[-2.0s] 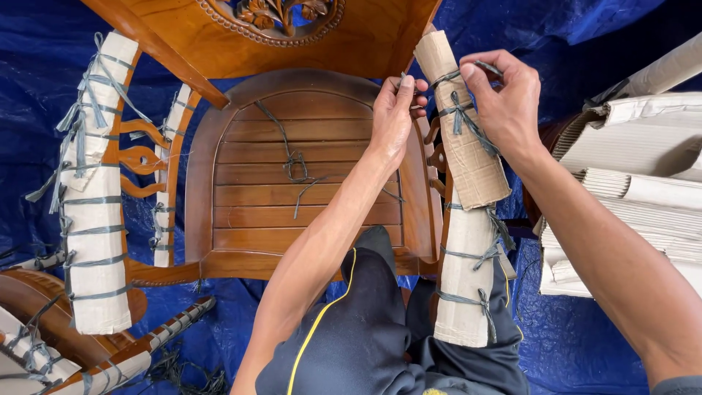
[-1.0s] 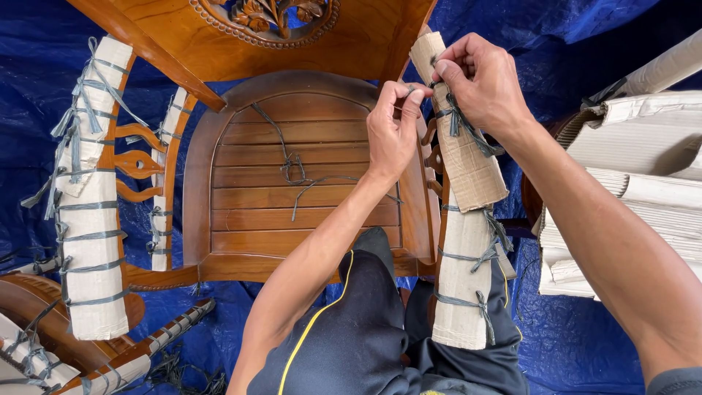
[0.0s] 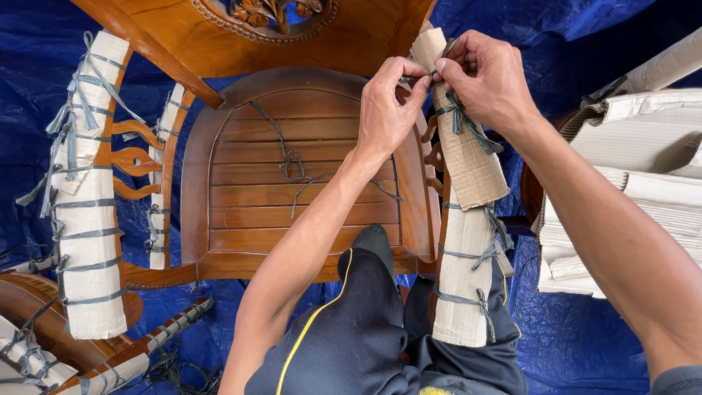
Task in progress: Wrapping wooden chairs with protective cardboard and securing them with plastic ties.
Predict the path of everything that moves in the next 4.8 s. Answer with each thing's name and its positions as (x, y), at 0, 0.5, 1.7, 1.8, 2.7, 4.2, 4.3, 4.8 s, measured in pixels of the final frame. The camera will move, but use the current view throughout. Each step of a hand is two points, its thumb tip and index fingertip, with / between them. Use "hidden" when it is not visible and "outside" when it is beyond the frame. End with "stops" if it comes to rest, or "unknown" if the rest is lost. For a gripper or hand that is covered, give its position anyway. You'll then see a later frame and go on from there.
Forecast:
grey-green plastic tie: (433, 72) (434, 75) (436, 79) (434, 78) (430, 83) (433, 91) stops
grey-green plastic tie: (288, 157) (288, 157) (288, 157) (288, 157) (288, 157) (282, 162) (284, 159) (259, 308)
left hand: (429, 79)/(423, 77) (435, 81)/(431, 73) (431, 81)/(420, 90) (436, 83)/(432, 90) (437, 85)/(429, 82) (299, 164)/(286, 154) (295, 155)/(293, 145) (275, 225)/(288, 197)
right hand: (441, 59)/(445, 63) (437, 61)/(446, 55) (446, 72)/(450, 71) (445, 72)/(447, 71) (430, 72)/(438, 67) (402, 139)/(405, 131) (404, 136)/(407, 131) (320, 260)/(312, 241)

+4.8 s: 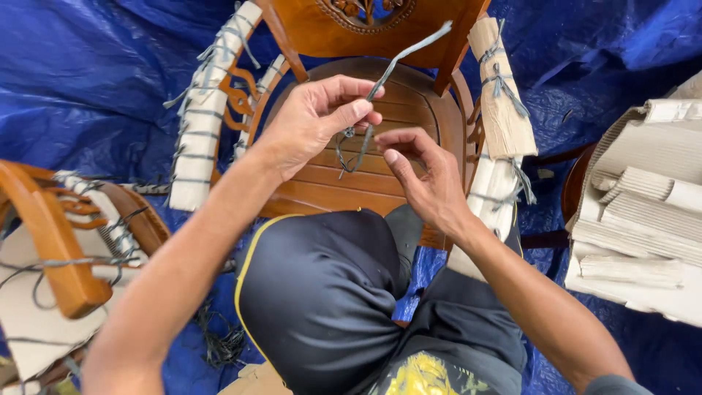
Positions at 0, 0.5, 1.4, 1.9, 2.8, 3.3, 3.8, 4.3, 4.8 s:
grey-green plastic tie: (365, 104) (547, 314) (490, 249) (482, 237) (467, 224) (473, 230) (457, 241) (468, 242) (506, 250)
left hand: (366, 106)/(377, 94) (495, 198)/(506, 174) (422, 195)/(424, 193) (460, 232)/(457, 225) (451, 226)/(448, 208) (460, 237)/(459, 225) (440, 246)/(434, 240) (437, 243)/(436, 239) (472, 248)/(473, 245)
right hand: (388, 152)/(383, 140) (478, 233)/(463, 231) (489, 242)/(483, 239) (478, 241)/(478, 240) (468, 233)/(476, 226) (468, 235)/(472, 228) (456, 251)/(458, 242) (460, 256)/(465, 247) (502, 261)/(516, 254)

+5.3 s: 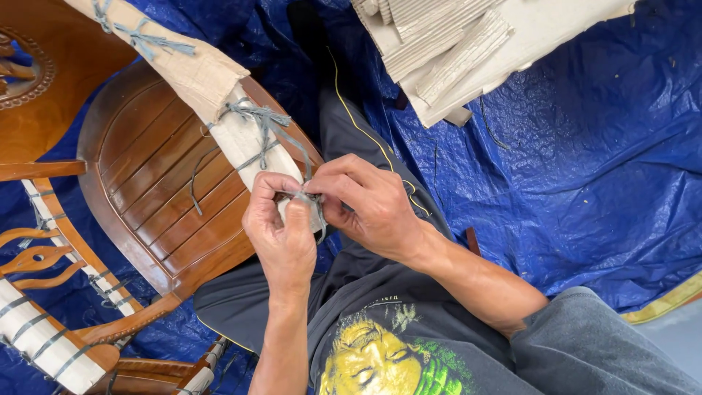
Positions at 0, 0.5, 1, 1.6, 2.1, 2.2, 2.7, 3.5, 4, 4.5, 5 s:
grey-green plastic tie: (304, 196) (291, 201) (274, 209) (259, 234) (262, 235) (260, 232) (262, 222) (250, 246) (294, 233) (278, 232) (266, 178)
left hand: (300, 197)/(300, 194) (267, 199)/(267, 194) (242, 203)/(241, 203) (235, 224)/(237, 224) (244, 227)/(247, 225) (237, 227)/(241, 224) (224, 242)/(230, 208) (182, 262)/(207, 257) (189, 293)/(163, 268) (244, 249)/(257, 252) (228, 192)/(237, 192)
right hand: (329, 189)/(313, 184) (346, 220)/(343, 208) (404, 143)/(413, 116) (288, 236)/(282, 232) (276, 264)/(278, 247) (281, 250)/(288, 248) (293, 227)/(298, 234) (304, 212)/(319, 223) (301, 216)/(313, 215) (304, 224)/(305, 214) (289, 164)/(299, 163)

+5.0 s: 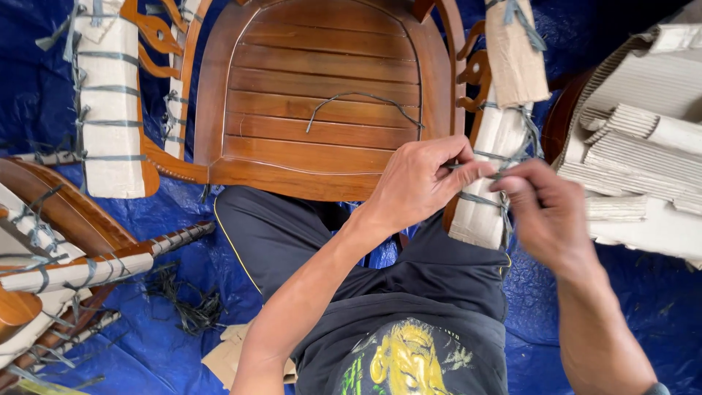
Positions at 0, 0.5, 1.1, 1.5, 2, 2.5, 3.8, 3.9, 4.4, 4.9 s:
grey-green plastic tie: (491, 176) (583, 83) (504, 94) (492, 85) (491, 89) (555, 79) (502, 61) (500, 73) (491, 73) (491, 78)
left hand: (488, 166)/(468, 167) (465, 103)/(470, 94) (489, 108)/(497, 88) (479, 84)/(480, 68) (489, 93)/(485, 86) (471, 82)/(456, 89) (513, 28)/(525, 29) (494, 49)/(519, 34) (475, 56)/(482, 59) (490, 60)/(505, 57)
right hand: (505, 179)/(501, 183) (598, 86)/(598, 95) (527, 107)/(521, 95) (543, 86)/(538, 93) (514, 89)/(511, 84) (595, 86)/(579, 86) (510, 63)/(499, 67) (510, 65)/(500, 66) (512, 70)/(510, 56) (514, 82)/(508, 65)

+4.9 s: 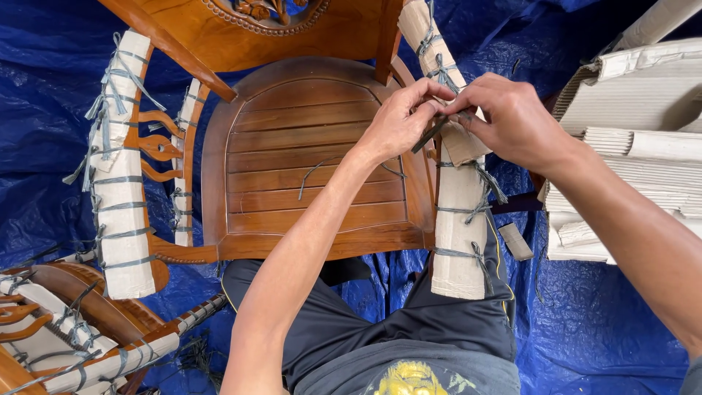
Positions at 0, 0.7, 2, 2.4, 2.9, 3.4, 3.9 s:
grey-green plastic tie: (441, 118) (444, 111) (462, 106) (460, 106) (444, 115) (438, 113) (447, 114)
left hand: (437, 103)/(451, 98) (442, 114)/(443, 106) (415, 93)/(412, 115) (413, 94)/(411, 116) (451, 116)/(450, 108) (437, 111)/(436, 113) (419, 92)/(418, 107)
right hand: (461, 120)/(452, 106) (454, 118)/(456, 106) (483, 117)/(480, 103) (469, 115)/(471, 100) (445, 113)/(450, 108) (450, 117)/(447, 109) (459, 103)/(463, 103)

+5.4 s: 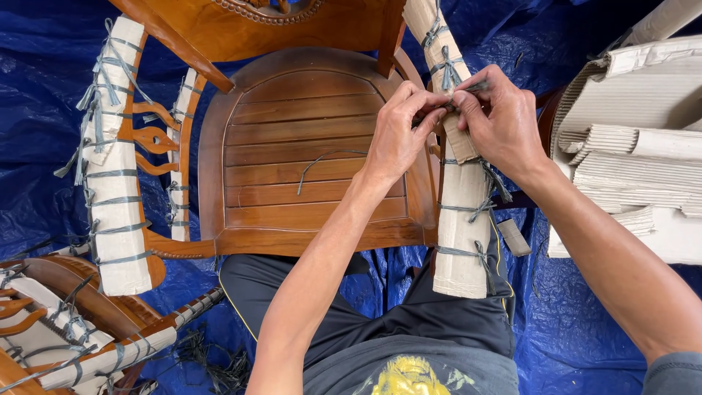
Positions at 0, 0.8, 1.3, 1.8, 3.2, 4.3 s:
grey-green plastic tie: (451, 104) (449, 106) (448, 107) (447, 108) (449, 108) (447, 118)
left hand: (444, 113)/(447, 98) (444, 112)/(443, 103) (454, 119)/(441, 112) (448, 116)/(441, 117) (442, 122)/(439, 116) (324, 198)/(316, 180)
right hand: (456, 92)/(462, 92) (452, 112)/(457, 106) (458, 106)/(459, 110) (452, 108)/(459, 107) (446, 90)/(458, 89) (399, 235)/(400, 230)

